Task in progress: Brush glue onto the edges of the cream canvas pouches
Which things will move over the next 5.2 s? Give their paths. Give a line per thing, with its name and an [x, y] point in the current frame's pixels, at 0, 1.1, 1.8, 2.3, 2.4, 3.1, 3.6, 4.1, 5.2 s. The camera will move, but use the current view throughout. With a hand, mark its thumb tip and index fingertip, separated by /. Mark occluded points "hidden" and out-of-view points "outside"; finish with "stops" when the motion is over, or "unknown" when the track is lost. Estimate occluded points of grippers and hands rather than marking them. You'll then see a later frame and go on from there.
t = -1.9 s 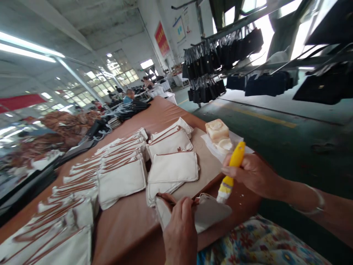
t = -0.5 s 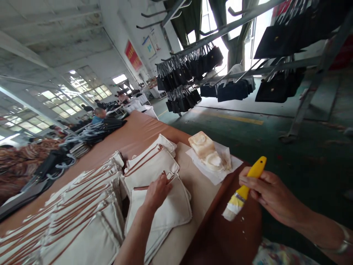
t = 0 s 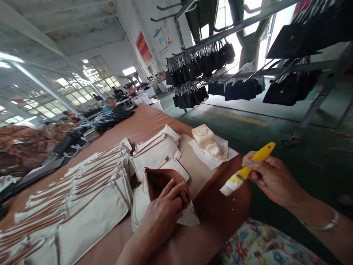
yellow-handled glue brush: [247, 169] [241, 160] [234, 159] [232, 164] [223, 172] [220, 139] [221, 153] [220, 151] [216, 178]
cream canvas pouch: [171, 200] hidden [197, 204] [199, 209] [199, 211] [181, 208] [172, 206] [177, 209] [183, 228]
right hand: [245, 161]/[246, 164] [240, 155]/[239, 158] [227, 158]/[227, 162] [225, 161]/[228, 167] [221, 166]/[224, 172] [217, 140]/[218, 142] [220, 153]/[219, 154] [218, 149]/[217, 152] [210, 170]/[214, 175]

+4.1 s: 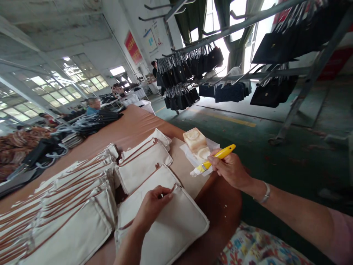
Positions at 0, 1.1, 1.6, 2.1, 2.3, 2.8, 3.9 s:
yellow-handled glue brush: [213, 160] [211, 196] [219, 185] [215, 180] [211, 173] [226, 170] [208, 183]
cream canvas pouch: [168, 228] outside outside outside [68, 250] stops
cream canvas pouch: [141, 211] [141, 211] [141, 211] [141, 211] [141, 211] [152, 193] [181, 237]
left hand: [172, 193]/[173, 196] [187, 236]/[192, 232] outside/[148, 263] [66, 217]/[68, 214] [135, 181]/[135, 178] [155, 174]/[155, 175] [179, 212]/[183, 205]
right hand: [211, 159]/[210, 161] [203, 188]/[208, 192] [214, 178]/[215, 181] [211, 174]/[218, 180] [207, 166]/[215, 173] [225, 163]/[228, 169] [202, 180]/[206, 183]

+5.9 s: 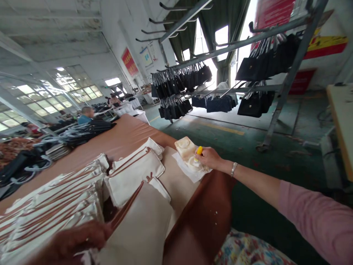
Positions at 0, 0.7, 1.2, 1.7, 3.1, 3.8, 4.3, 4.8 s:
yellow-handled glue brush: [199, 153] [203, 166] [192, 170] [188, 187] [201, 190] [205, 180] [223, 180] [235, 176]
cream canvas pouch: [145, 240] [140, 250] [160, 244] [171, 253] outside [67, 254] stops
cream canvas pouch: hidden [131, 215] [131, 215] [131, 215] [131, 215] [140, 206] [145, 234] [165, 220]
right hand: [196, 155]/[198, 157] [204, 169]/[202, 168] [189, 167]/[191, 171] [187, 180]/[189, 183] [197, 182]/[203, 190] [202, 173]/[204, 176] [222, 171]/[223, 176] [234, 168]/[236, 174]

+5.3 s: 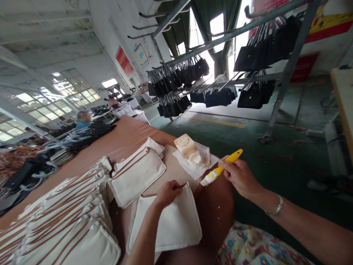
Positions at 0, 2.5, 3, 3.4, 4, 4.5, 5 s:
yellow-handled glue brush: [222, 167] [198, 152] [206, 164] [210, 158] [196, 182] [199, 192] [205, 174]
cream canvas pouch: [168, 219] hidden [165, 224] [160, 238] outside outside outside
right hand: [220, 162]/[221, 166] [196, 154]/[197, 155] [205, 165]/[202, 165] [205, 159]/[205, 161] [191, 174]/[196, 180] [191, 179]/[198, 185] [202, 167]/[205, 171]

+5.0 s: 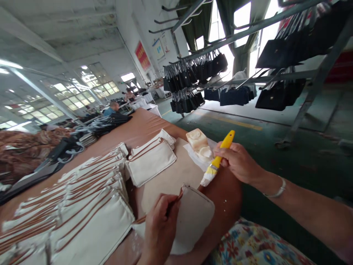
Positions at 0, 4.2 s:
yellow-handled glue brush: [217, 159] [233, 157]
left hand: [178, 203]/[180, 203] [162, 152]/[159, 152]
right hand: [215, 153]/[217, 157] [235, 149]/[239, 158]

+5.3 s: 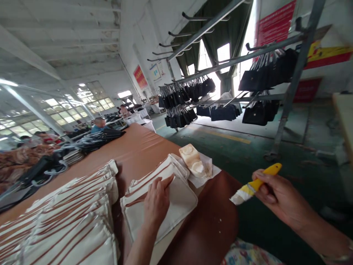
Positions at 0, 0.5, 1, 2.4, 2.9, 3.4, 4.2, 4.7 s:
yellow-handled glue brush: [256, 184] [236, 168] [205, 166] [204, 175] [229, 157] [237, 166] [185, 170] [190, 167]
cream canvas pouch: [161, 208] [163, 202] [169, 211] [184, 221] [172, 218] [163, 216] [171, 222] [177, 225]
left hand: [166, 187]/[167, 187] [173, 178]/[174, 177] [180, 183]/[183, 184] [191, 205]/[191, 209] unknown
right hand: [256, 174]/[258, 181] [240, 162]/[239, 167] [204, 162]/[204, 167] [200, 170]/[203, 176] [231, 150]/[233, 157] [236, 158]/[238, 164] [183, 163]/[187, 169] [188, 161]/[193, 168]

